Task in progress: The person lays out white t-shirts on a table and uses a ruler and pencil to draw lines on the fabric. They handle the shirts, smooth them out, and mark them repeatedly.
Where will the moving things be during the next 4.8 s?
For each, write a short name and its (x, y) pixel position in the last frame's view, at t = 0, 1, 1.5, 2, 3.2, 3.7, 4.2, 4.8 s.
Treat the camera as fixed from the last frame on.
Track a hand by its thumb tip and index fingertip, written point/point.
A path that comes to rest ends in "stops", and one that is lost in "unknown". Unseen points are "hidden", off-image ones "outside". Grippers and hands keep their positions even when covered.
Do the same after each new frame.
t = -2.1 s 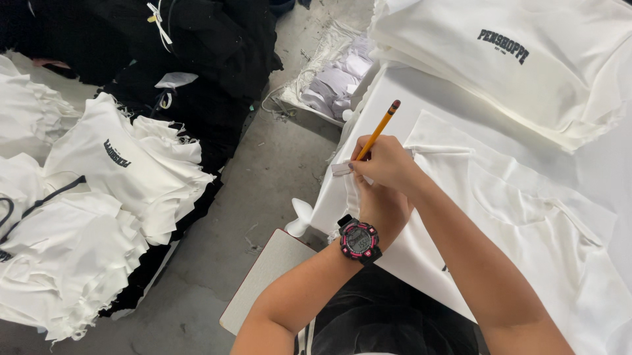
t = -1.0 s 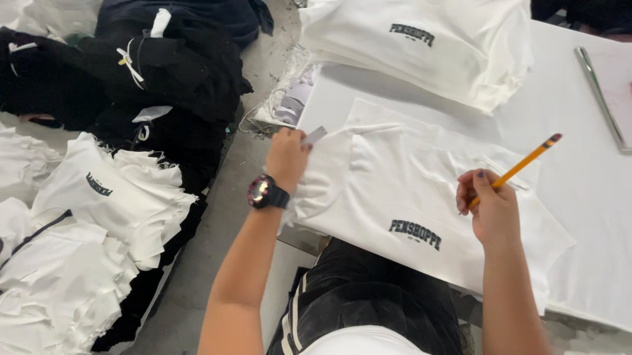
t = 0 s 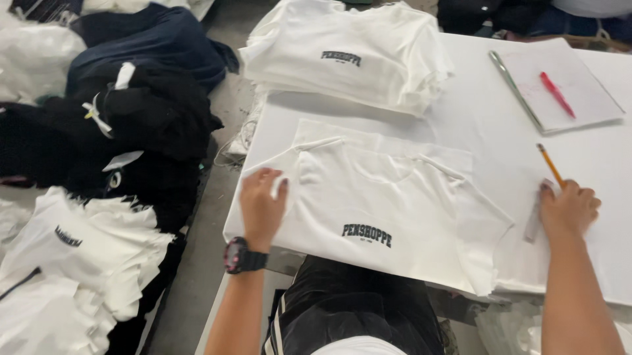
yellow pencil: (555, 172) (531, 192) stops
white Penshoppe t-shirt: (373, 207) (381, 201) (375, 193) (360, 151) (395, 55) stops
left hand: (287, 187)/(284, 179) (289, 224)/(266, 223) (275, 187)/(283, 184) (231, 117)/(238, 107) (191, 30)/(198, 16) (401, 133)/(410, 119) (622, 254)/outside outside
right hand: (545, 184)/(568, 185) (468, 251)/(491, 255) (475, 216)/(483, 213) (494, 158)/(516, 125) (319, 221)/(320, 221) unknown

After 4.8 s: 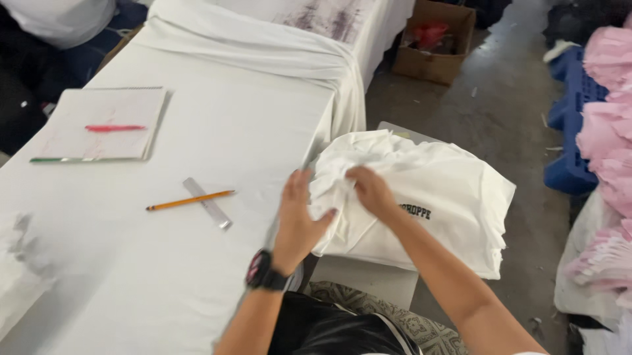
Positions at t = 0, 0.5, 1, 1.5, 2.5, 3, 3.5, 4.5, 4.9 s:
white Penshoppe t-shirt: (415, 197) (393, 203) (358, 294) outside outside outside outside outside outside
left hand: (333, 218)/(313, 177) (357, 255)/(363, 259) unknown
right hand: (352, 181)/(340, 169) (466, 198)/(459, 158) (453, 272)/(460, 284) (140, 298)/(116, 281) (189, 340)/(178, 319) (237, 339)/(235, 328) (173, 347)/(174, 342) (218, 275)/(222, 275) (241, 261)/(254, 265)

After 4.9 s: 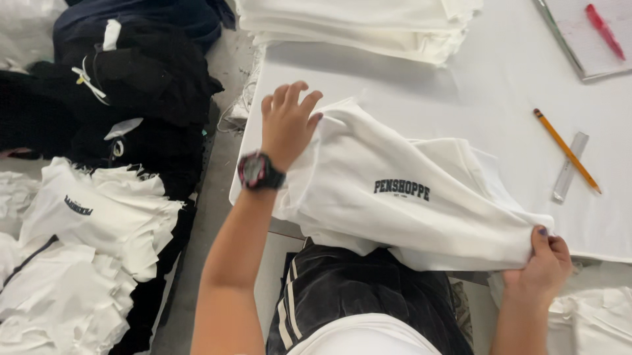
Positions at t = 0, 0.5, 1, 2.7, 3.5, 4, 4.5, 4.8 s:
white Penshoppe t-shirt: (400, 187) (395, 188) (397, 190) (404, 191) (456, 259) (425, 216) (412, 17) (370, 126)
left hand: (319, 122)/(320, 103) (296, 231)/(283, 216) (301, 230)/(306, 229) (294, 202)/(297, 202) (244, 191)/(246, 180) (218, 185)/(202, 168) outside (237, 93)/(214, 57)
right hand: (540, 233)/(545, 249) (537, 228)/(546, 245) (536, 224)/(543, 244) (559, 231)/(566, 247) unknown

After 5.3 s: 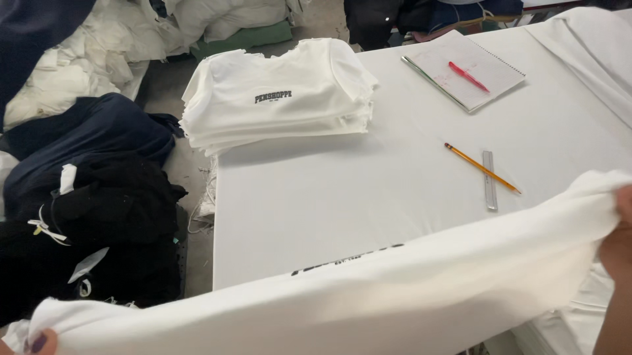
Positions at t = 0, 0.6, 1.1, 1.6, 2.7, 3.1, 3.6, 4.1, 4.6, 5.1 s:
white Penshoppe t-shirt: (351, 301) (372, 240) (343, 180) (341, 238) (337, 239) stops
right hand: (626, 200)/(621, 186) (580, 125)/(599, 124) (487, 191)/(498, 190) (494, 245)/(490, 241) (411, 184)/(426, 190) (432, 189)/(438, 196) (418, 179)/(420, 186) (416, 189)/(418, 193) stops

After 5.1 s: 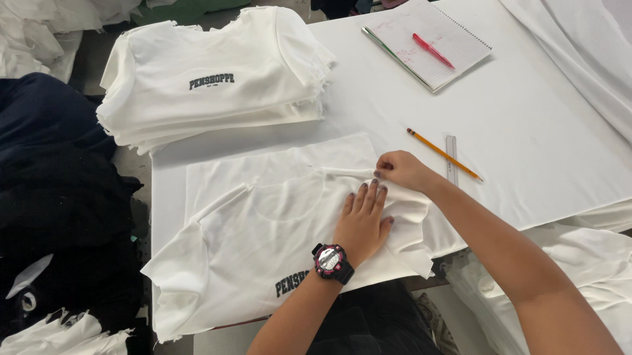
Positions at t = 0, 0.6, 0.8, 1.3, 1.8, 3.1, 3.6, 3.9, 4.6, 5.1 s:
yellow pencil: (444, 155) (444, 155) (444, 155) (472, 134) (461, 152) (411, 165) (408, 163) (410, 159) (432, 170) (433, 171)
small clear ruler: (452, 164) (452, 164) (452, 164) (452, 164) (452, 177) (404, 177) (404, 172) (404, 172) stops
left hand: (392, 225)/(386, 194) (396, 222)/(389, 194) (397, 221)/(387, 193) (431, 212)/(410, 182) (452, 222)/(440, 200) (409, 219)/(400, 193) (410, 216)/(396, 193) (408, 216)/(395, 191) (409, 215)/(403, 193) (410, 214)/(404, 192)
right hand: (371, 180)/(376, 180) (398, 176)/(401, 170) (411, 167)/(416, 163) (467, 156)/(472, 153) (447, 188)/(446, 183) (411, 194)/(408, 191) (409, 195)/(407, 189) (414, 192)/(414, 181) (434, 203)/(436, 199) (432, 202)/(437, 200)

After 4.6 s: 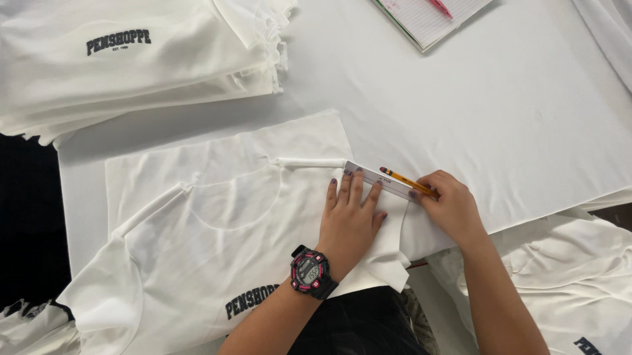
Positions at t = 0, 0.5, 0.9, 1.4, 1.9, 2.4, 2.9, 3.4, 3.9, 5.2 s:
yellow pencil: (412, 183) (414, 184) (412, 184) (412, 185) (413, 185) (413, 185) (471, 174) (415, 160) (406, 161) (466, 186)
small clear ruler: (382, 181) (383, 181) (382, 181) (382, 180) (381, 180) (381, 180) (383, 184) (369, 179) (359, 176) (379, 185)
right hand: (416, 198)/(419, 193) (414, 196)/(419, 193) (415, 196)/(420, 193) (414, 196)/(419, 193) (414, 197)/(419, 193) (414, 198)/(419, 193) (448, 176)/(448, 188) (364, 178)/(368, 173) (365, 176)/(366, 174) (415, 201)/(421, 202)

